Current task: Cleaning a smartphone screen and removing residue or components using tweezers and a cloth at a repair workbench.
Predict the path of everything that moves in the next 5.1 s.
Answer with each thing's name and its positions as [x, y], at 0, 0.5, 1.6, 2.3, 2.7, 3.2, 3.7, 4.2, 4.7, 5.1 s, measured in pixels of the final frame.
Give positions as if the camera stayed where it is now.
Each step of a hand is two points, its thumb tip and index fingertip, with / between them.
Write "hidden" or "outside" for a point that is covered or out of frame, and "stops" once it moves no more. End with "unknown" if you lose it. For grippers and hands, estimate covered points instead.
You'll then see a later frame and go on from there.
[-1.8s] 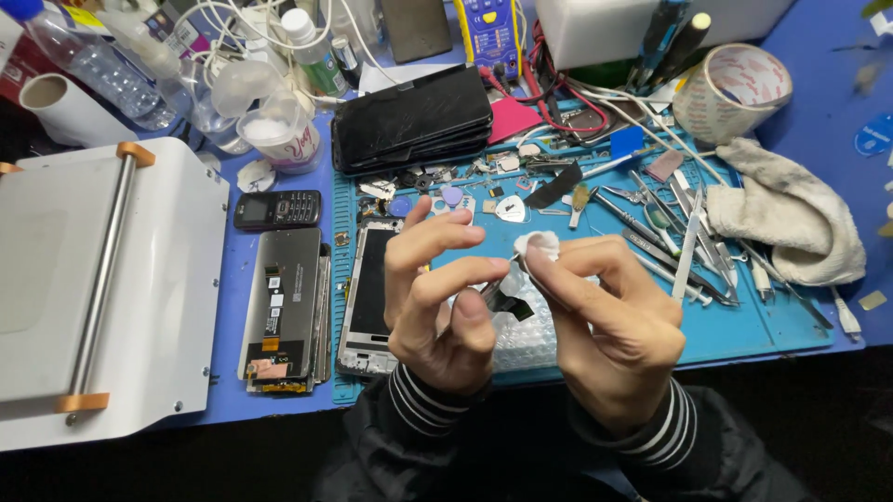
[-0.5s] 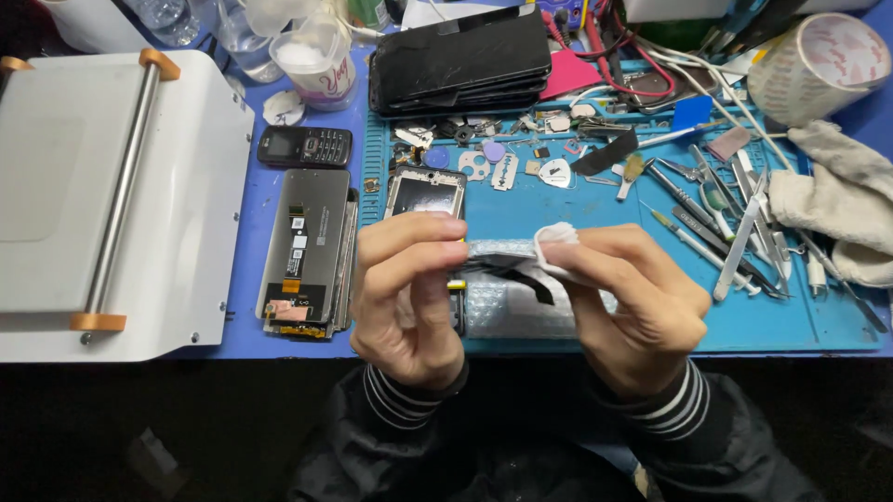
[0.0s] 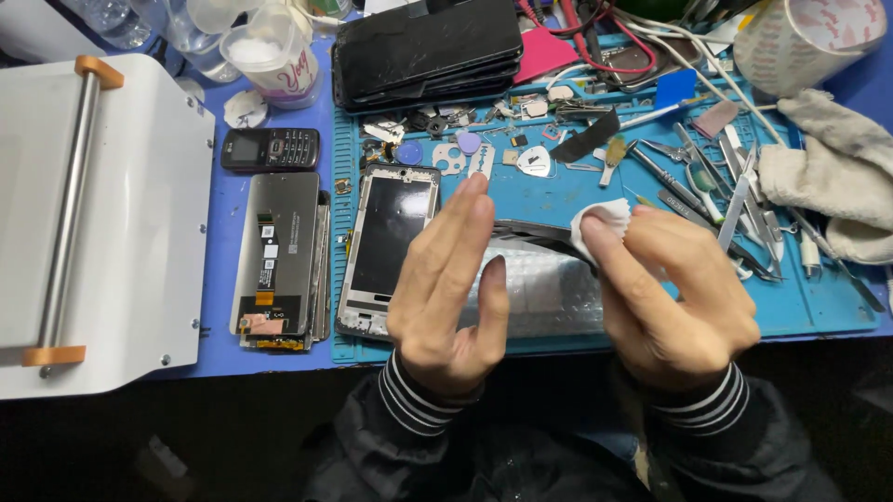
black smartphone display panel: [537, 237] [515, 232] [545, 235] [536, 234] [543, 238] [576, 232] [562, 242] [544, 258] [567, 267] [600, 274]
small white cleaning cloth: [600, 226] [548, 217] [582, 227] [576, 220] [637, 231] [546, 217] [671, 231] [546, 213] [617, 204] [674, 205]
left hand: [501, 261]/[488, 205] [532, 278]/[510, 210] [560, 290]/[537, 215] [542, 301]/[491, 211] [522, 295]/[480, 211] [531, 302]/[492, 214] [536, 293]/[489, 213] [558, 296]/[495, 219] [568, 300]/[529, 250] [580, 308]/[556, 306]
right hand: [592, 241]/[592, 225] [544, 262]/[541, 229] [569, 272]/[575, 238] [579, 259]/[570, 234] [641, 255]/[632, 237] [550, 266]/[538, 228] [668, 253]/[665, 233] [555, 267]/[545, 220] [622, 237]/[618, 209] [677, 238]/[673, 205]

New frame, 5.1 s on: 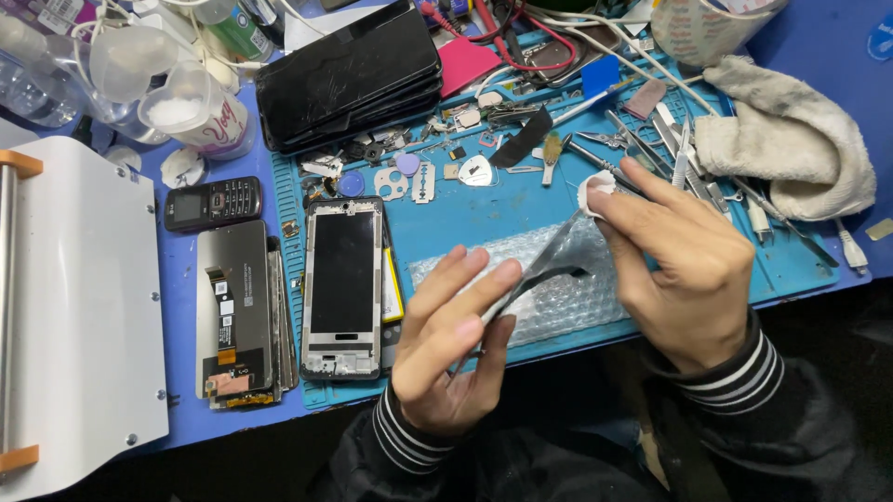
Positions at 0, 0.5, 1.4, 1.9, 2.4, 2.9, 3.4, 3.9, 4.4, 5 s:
black smartphone display panel: [530, 276] [595, 313] [527, 240] [480, 298] [443, 299] [438, 297] [425, 289] [423, 287] [430, 280] [419, 271]
small white cleaning cloth: [596, 192] [670, 278] [602, 203] [531, 246] [579, 242] [564, 255] [496, 325] [481, 325] [444, 327] [448, 352]
left hand: [517, 314]/[475, 325] [677, 436]/[699, 435] [445, 291]/[525, 250] [387, 268]/[474, 196] [359, 255]/[460, 213] [352, 253]/[444, 219] [351, 247]/[452, 225] [351, 249]/[446, 224] [355, 247]/[444, 230] [336, 251]/[384, 189]
right hand: [606, 224]/[593, 193] [688, 278]/[657, 264] [593, 231]/[584, 209] [543, 263]/[528, 243] [615, 230]/[580, 227] [594, 260]/[596, 241] [522, 353]/[505, 338] [494, 387]/[479, 339] [480, 471]/[448, 342] [475, 483]/[448, 368]

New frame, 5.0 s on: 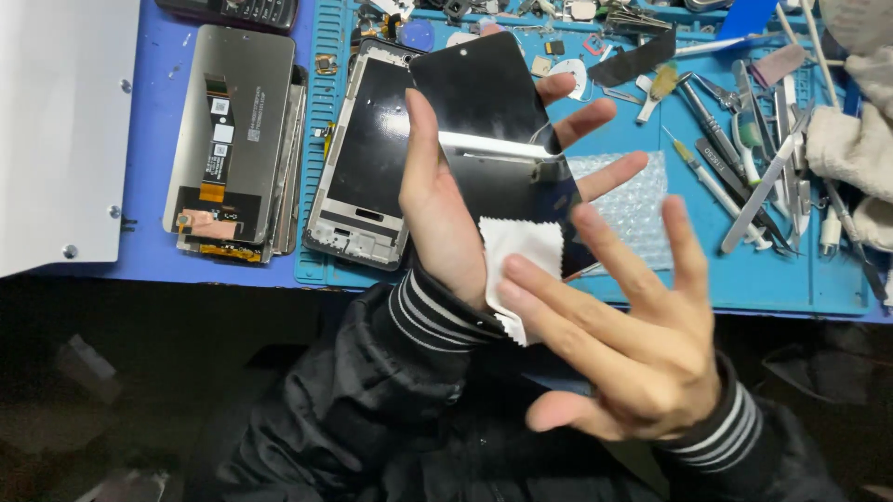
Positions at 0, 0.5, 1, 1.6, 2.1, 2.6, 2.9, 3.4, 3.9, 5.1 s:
black smartphone display panel: [502, 165] [507, 164] [473, 156] [481, 153] [472, 153] [483, 172] [488, 171] [499, 185] [524, 206] [517, 208]
small white cleaning cloth: [520, 272] [513, 234] [569, 203] [534, 257] [508, 274] [510, 271] [489, 225] [570, 198] [551, 174] [519, 225]
left hand: [408, 100]/[503, 37] [403, 104]/[488, 28] [385, 94]/[458, 17] [384, 103]/[454, 21] [379, 106]/[433, 14] [379, 111]/[437, 18] [385, 110]/[453, 9] [410, 104]/[480, 19] [448, 116]/[520, 31] [431, 122]/[508, 30]
right hand: [523, 422]/[506, 289] [504, 396]/[498, 248] [560, 348]/[552, 204] [514, 414]/[516, 270] [529, 448]/[495, 285] [527, 448]/[500, 273] [490, 427]/[470, 235] [551, 378]/[545, 196] [543, 359]/[538, 168] [518, 412]/[500, 224]

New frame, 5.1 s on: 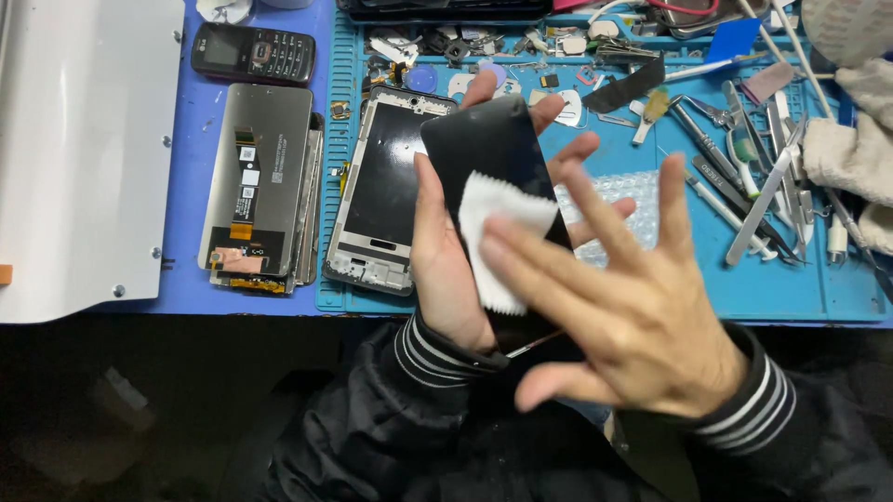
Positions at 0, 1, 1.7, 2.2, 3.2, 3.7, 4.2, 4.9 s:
black smartphone display panel: [502, 223] [543, 248] [546, 251] [508, 234] [530, 249] [532, 256] [528, 246] [535, 251]
small white cleaning cloth: [504, 237] [536, 124] [521, 135] [489, 243] [530, 150] [535, 159] [532, 191] [545, 215]
left hand: [419, 151]/[484, 70] [488, 183]/[556, 134] [489, 190]/[544, 155] [443, 156]/[482, 85] [462, 185]/[513, 146] [465, 196]/[507, 153] [450, 177]/[517, 103] [451, 186]/[542, 122]
right hand: [511, 410]/[488, 238] [494, 312]/[517, 118] [502, 313]/[501, 127] [498, 417]/[482, 268] [496, 314]/[513, 148] [505, 313]/[518, 154] [496, 333]/[532, 190] [504, 347]/[545, 211]

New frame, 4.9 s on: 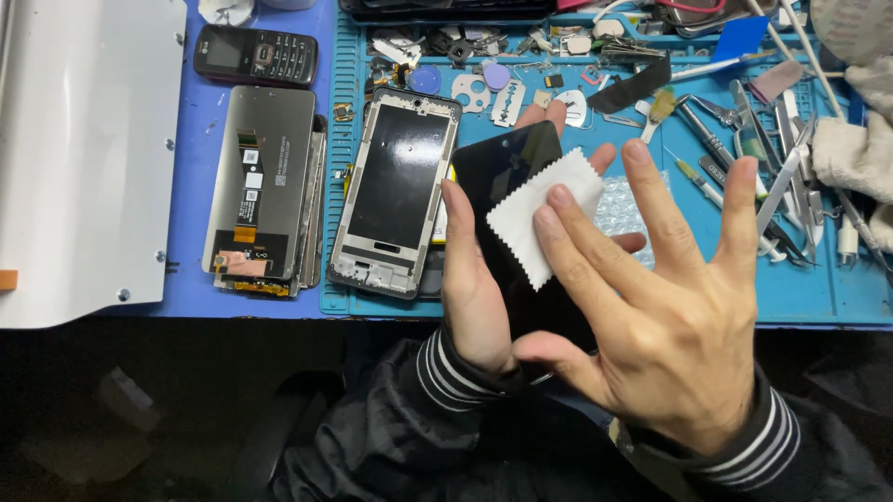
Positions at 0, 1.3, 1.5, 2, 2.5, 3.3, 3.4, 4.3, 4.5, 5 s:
black smartphone display panel: [534, 251] [511, 226] [522, 242] [506, 232] [516, 239] [502, 236] [500, 236] [502, 235] [501, 232] [518, 241]
small white cleaning cloth: [544, 215] [542, 241] [536, 138] [545, 196] [553, 161] [527, 267] [529, 261] [513, 252] [514, 279] [548, 199]
left hand: [449, 186]/[542, 120] [426, 165]/[493, 83] [440, 188]/[514, 138] [422, 171]/[489, 92] [432, 174]/[513, 106] [427, 160]/[492, 87] [427, 167]/[497, 95] [420, 166]/[483, 79] [416, 166]/[475, 80] [433, 172]/[518, 99]
right hand: [503, 349]/[545, 211] [502, 362]/[539, 242] [487, 252]/[536, 127] [504, 331]/[539, 211] [498, 311]/[533, 169] [523, 359]/[539, 261] [505, 385]/[507, 260] [494, 415]/[498, 242] [496, 438]/[491, 273] [528, 330]/[545, 175]

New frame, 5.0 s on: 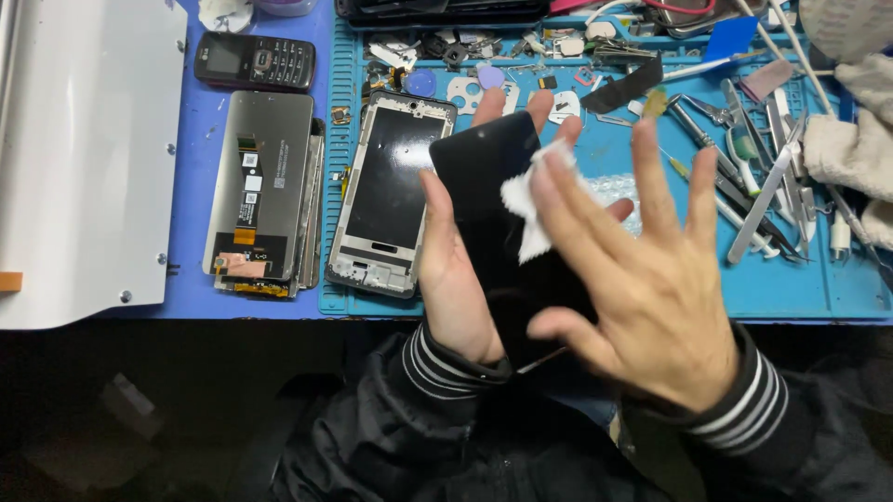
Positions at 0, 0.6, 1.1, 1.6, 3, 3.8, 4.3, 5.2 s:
black smartphone display panel: [513, 240] [547, 254] [534, 250] [532, 247] [498, 222] [515, 241] [504, 223] [500, 206]
small white cleaning cloth: [541, 198] [553, 157] [526, 267] [514, 232] [525, 298] [535, 342] [557, 339] [667, 271]
left hand: [428, 172]/[511, 100] [492, 176]/[549, 136] [480, 165]/[521, 98] [478, 159]/[511, 88] [394, 159]/[454, 77] [385, 173]/[452, 87] [380, 193]/[439, 110] [404, 170]/[502, 120]
right hand: [523, 327]/[539, 174] [511, 309]/[534, 136] [513, 446]/[505, 270] [509, 425]/[499, 237] [550, 494]/[502, 305] [527, 387]/[513, 338] [553, 352]/[532, 344] [692, 280]/[677, 258]

